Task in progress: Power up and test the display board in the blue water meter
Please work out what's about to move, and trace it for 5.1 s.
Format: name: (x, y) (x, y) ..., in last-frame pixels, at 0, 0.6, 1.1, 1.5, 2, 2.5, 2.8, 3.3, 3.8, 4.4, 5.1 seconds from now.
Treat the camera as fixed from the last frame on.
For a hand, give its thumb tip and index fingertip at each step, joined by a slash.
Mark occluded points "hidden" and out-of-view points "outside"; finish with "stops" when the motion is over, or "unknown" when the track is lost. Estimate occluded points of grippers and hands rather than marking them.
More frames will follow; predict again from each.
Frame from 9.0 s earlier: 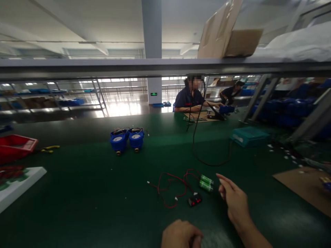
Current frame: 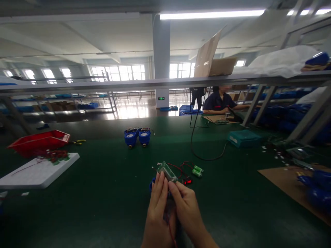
blue water meter: (161, 198) (161, 198) (161, 198) (161, 198) (161, 198) (161, 198) (161, 198) (167, 198) (168, 198) (168, 198) (167, 182)
green LCD display board: (167, 172) (168, 171) (166, 172) (166, 175) (164, 178) (165, 180) (166, 182) (165, 185) stops
left hand: (169, 203)/(167, 181) (162, 176)/(158, 160) (163, 180)/(158, 163) (161, 181)/(157, 164) (160, 181)/(154, 170) (162, 183)/(155, 173) (162, 184)/(156, 175) (162, 184)/(156, 173) (164, 183)/(159, 176) (165, 183)/(161, 176) (149, 166)/(153, 171)
right hand: (168, 181)/(160, 182) (172, 170)/(166, 180) (170, 171)/(170, 186) (169, 173)/(165, 177) (170, 173)/(165, 169) (170, 175)/(167, 169) (171, 177)/(168, 171) (169, 179)/(167, 172) (174, 176)/(173, 171) (194, 179)/(195, 180) (183, 173)/(179, 176)

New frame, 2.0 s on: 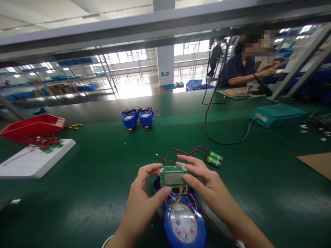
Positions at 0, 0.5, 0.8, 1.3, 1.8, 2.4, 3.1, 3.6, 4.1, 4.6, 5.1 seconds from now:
blue water meter: (181, 217) (181, 217) (181, 217) (180, 211) (180, 210) (181, 210) (178, 185) stops
red and black battery test lead with white plug: (174, 152) (174, 152) (174, 152) (174, 152) (174, 152) (174, 152) (174, 152) (178, 156) (179, 154) (184, 150) (180, 148)
left hand: (168, 184)/(158, 165) (171, 185)/(161, 168) (170, 185)/(162, 171) (171, 184)/(162, 167) (173, 183)/(166, 169) (175, 185)/(168, 170) (152, 157)/(157, 161) (158, 165)/(162, 164) (159, 168)/(161, 169) (181, 166)/(179, 166) (186, 158)/(183, 162)
right hand: (183, 173)/(175, 165) (183, 175)/(177, 164) (183, 176)/(178, 166) (180, 178)/(177, 165) (187, 174)/(184, 163) (223, 185)/(220, 179) (201, 171)/(193, 170) (188, 171)/(185, 180) (186, 168)/(186, 176) (187, 163)/(188, 172) (185, 162)/(187, 173)

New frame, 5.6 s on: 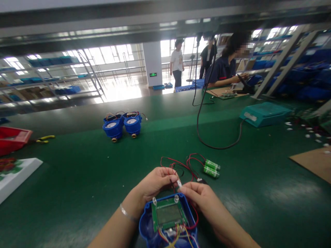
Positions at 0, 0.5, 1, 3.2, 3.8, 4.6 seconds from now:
blue water meter: (171, 227) (171, 227) (171, 227) (173, 239) outside outside
left hand: (180, 178)/(178, 180) (181, 182)/(179, 185) (170, 180)/(172, 179) unknown
right hand: (178, 187)/(182, 197) (179, 188)/(185, 199) (185, 185)/(187, 203) (181, 198)/(181, 205) (178, 200)/(181, 208) (180, 201)/(182, 209)

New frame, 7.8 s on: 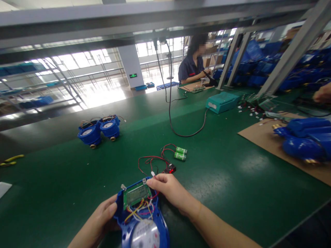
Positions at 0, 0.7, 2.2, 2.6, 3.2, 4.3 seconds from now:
blue water meter: (142, 219) (142, 219) (143, 217) (142, 218) (142, 218) (136, 203)

